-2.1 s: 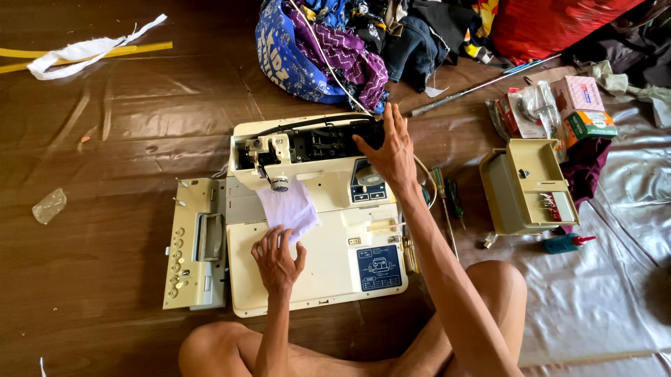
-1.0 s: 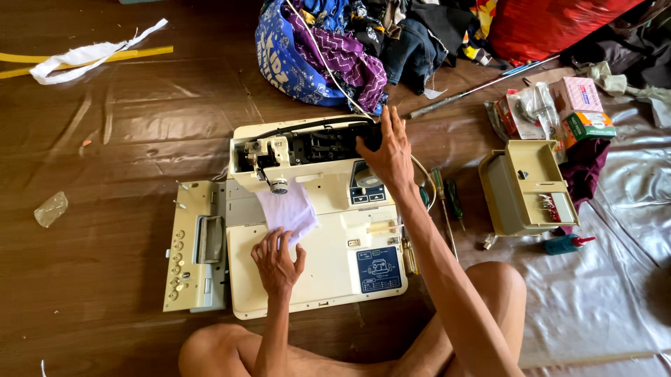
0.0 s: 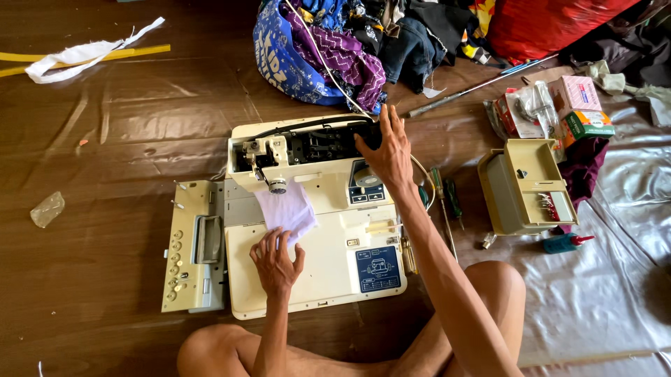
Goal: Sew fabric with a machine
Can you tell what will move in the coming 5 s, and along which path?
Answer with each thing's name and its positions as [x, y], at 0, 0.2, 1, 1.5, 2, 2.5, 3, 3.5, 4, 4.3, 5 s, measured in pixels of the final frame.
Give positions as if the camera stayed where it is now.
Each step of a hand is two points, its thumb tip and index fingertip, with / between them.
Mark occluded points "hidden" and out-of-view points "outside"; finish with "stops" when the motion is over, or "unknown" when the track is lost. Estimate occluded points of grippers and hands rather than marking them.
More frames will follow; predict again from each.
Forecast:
right hand: [355, 139]/[383, 105] [356, 141]/[384, 105] [352, 142]/[385, 105] [352, 141]/[385, 105] [359, 143]/[386, 106] [359, 145]/[385, 104] [360, 144]/[386, 104] [367, 127]/[383, 101] [358, 141]/[378, 110] [356, 139]/[380, 108] [364, 142]/[383, 108]

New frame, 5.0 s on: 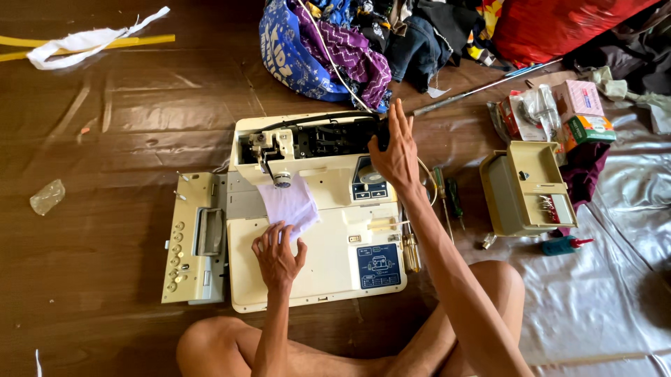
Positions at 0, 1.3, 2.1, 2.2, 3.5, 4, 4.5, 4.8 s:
right hand: [369, 139]/[390, 105] [361, 136]/[397, 120] [372, 140]/[398, 121] [371, 143]/[405, 122] [366, 137]/[396, 117] stops

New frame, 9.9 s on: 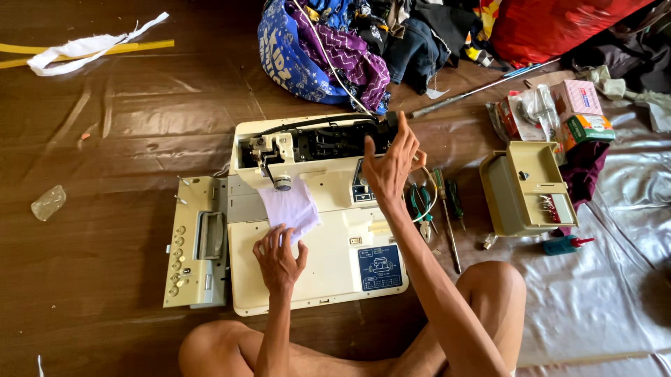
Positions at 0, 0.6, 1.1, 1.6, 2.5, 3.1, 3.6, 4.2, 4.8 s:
right hand: [367, 139]/[400, 115] [354, 137]/[402, 111] [355, 141]/[406, 109] [359, 140]/[400, 114] [364, 139]/[402, 114] [369, 150]/[391, 131] [317, 173]/[317, 168] [315, 173]/[321, 165] [296, 186]/[303, 177]

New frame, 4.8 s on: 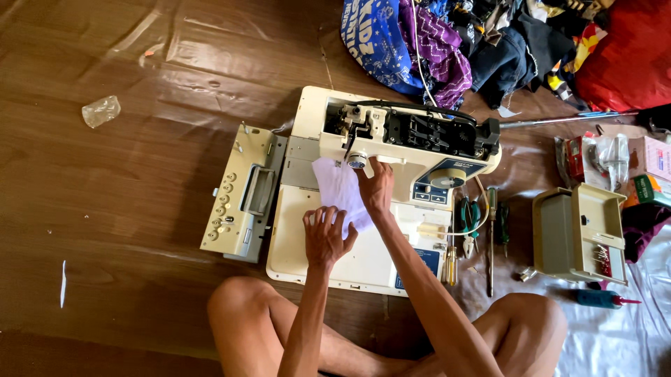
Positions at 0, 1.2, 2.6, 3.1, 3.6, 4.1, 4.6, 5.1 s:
right hand: [355, 167]/[364, 160] [356, 175]/[365, 163] [355, 168]/[366, 160] [355, 171]/[367, 161] [460, 155]/[485, 141] [451, 138]/[494, 121] stops

